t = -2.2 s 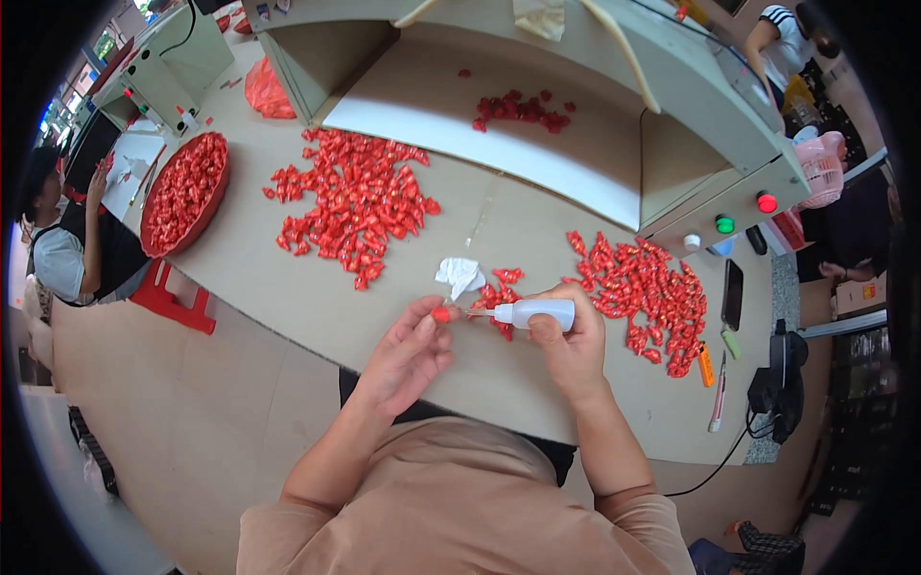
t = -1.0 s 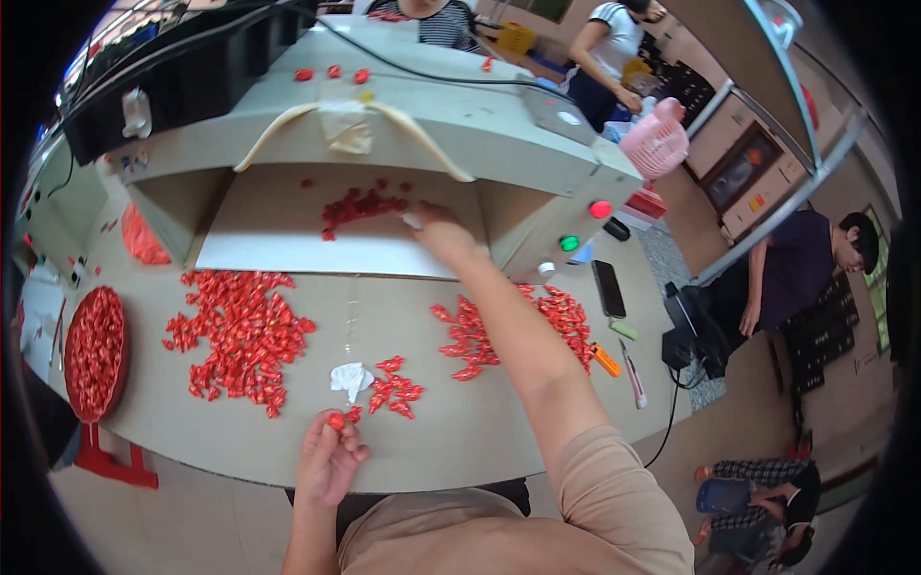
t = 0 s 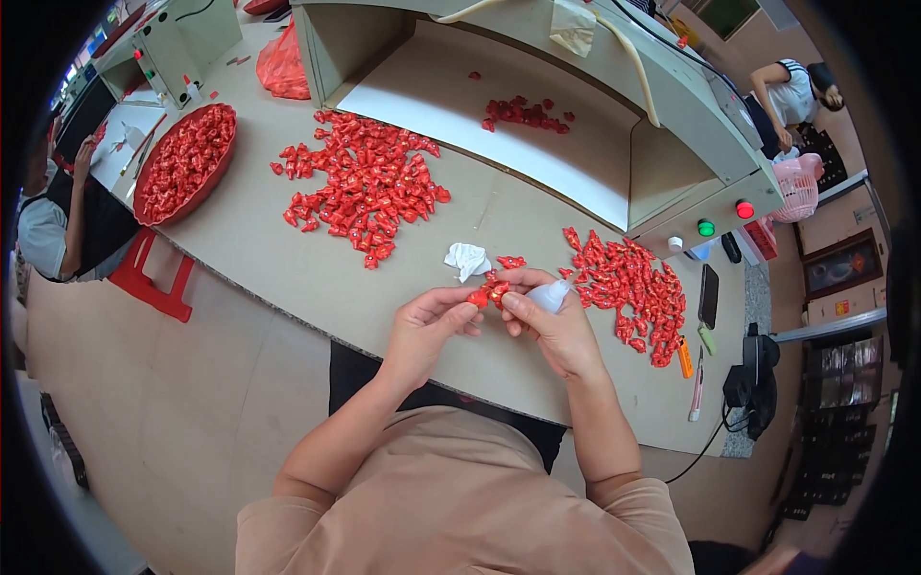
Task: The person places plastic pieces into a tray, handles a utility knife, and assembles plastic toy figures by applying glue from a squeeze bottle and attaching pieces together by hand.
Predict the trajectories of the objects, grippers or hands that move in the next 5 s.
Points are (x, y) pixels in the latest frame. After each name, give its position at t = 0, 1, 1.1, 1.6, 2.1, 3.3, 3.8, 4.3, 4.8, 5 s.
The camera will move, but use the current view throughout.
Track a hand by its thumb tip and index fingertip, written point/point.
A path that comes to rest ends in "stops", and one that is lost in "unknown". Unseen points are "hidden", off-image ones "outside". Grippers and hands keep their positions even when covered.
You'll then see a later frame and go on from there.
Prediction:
white glue squeeze bottle: (548, 296) (548, 304) (549, 302) (550, 310) (547, 312) (547, 305) (541, 312) (538, 321) stops
red plastic toy body piece: (479, 299) (490, 307) (489, 310) (493, 318) stops
small red and gold toy piece: (498, 293) (504, 305) (504, 308) (508, 318) (507, 317) (505, 314) (503, 315) stops
left hand: (467, 306)/(472, 291) (481, 314)/(488, 302) (479, 314)/(485, 302) (480, 323)/(486, 310) (482, 321)/(489, 311) (479, 318)/(485, 306) (479, 321)/(485, 307) (482, 325)/(486, 315) stops
right hand: (510, 294)/(505, 282) (509, 309)/(509, 301) (510, 310)/(507, 303) (514, 321)/(510, 315) (511, 320)/(510, 315) (514, 313)/(512, 310) (507, 317)/(507, 315) (504, 325)/(503, 321) stops

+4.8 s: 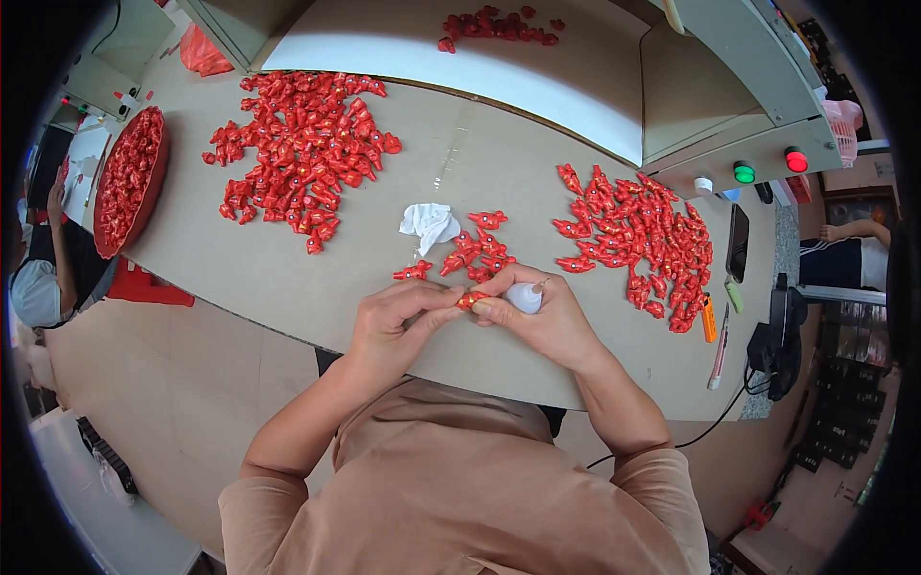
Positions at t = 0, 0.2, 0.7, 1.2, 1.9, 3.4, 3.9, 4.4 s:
white glue squeeze bottle: (524, 298) (524, 296) (530, 280) (528, 293) (533, 298) (689, 258) (542, 255) (546, 292)
red plastic toy body piece: hidden hidden hidden hidden hidden hidden (413, 261) (423, 281)
left hand: (454, 310)/(459, 296) (454, 309)/(459, 294) (447, 301)/(449, 276) (445, 292)/(450, 282) (451, 296)/(454, 289) (364, 172)/(359, 155) (387, 254)/(421, 242) (401, 277)/(423, 276)
right hand: (482, 302)/(479, 296) (481, 303)/(480, 298) (487, 290)/(481, 288) (484, 302)/(477, 281) (487, 304)/(481, 285) (663, 231)/(674, 218) (528, 279)/(539, 222) (531, 308)/(546, 267)

